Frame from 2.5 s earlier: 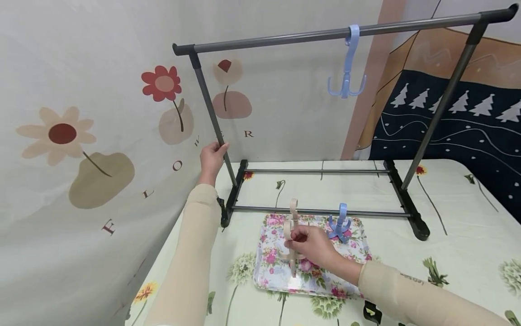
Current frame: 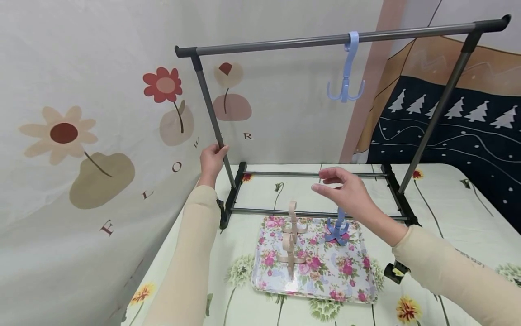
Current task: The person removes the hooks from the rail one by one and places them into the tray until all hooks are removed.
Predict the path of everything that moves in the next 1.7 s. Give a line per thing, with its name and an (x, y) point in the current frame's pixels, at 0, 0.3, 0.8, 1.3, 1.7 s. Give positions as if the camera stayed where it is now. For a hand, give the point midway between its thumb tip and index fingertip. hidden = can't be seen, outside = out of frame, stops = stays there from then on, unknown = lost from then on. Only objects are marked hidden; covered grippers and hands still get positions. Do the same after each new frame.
right hand: (310, 181) (323, 156) (345, 108) (354, 72) (350, 58)

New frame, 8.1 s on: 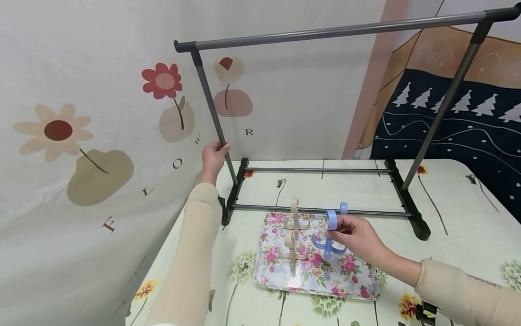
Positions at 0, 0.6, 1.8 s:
blue plastic multi-prong hook: (330, 236) (329, 245) (328, 250)
right hand: (321, 235) (320, 243) (323, 250)

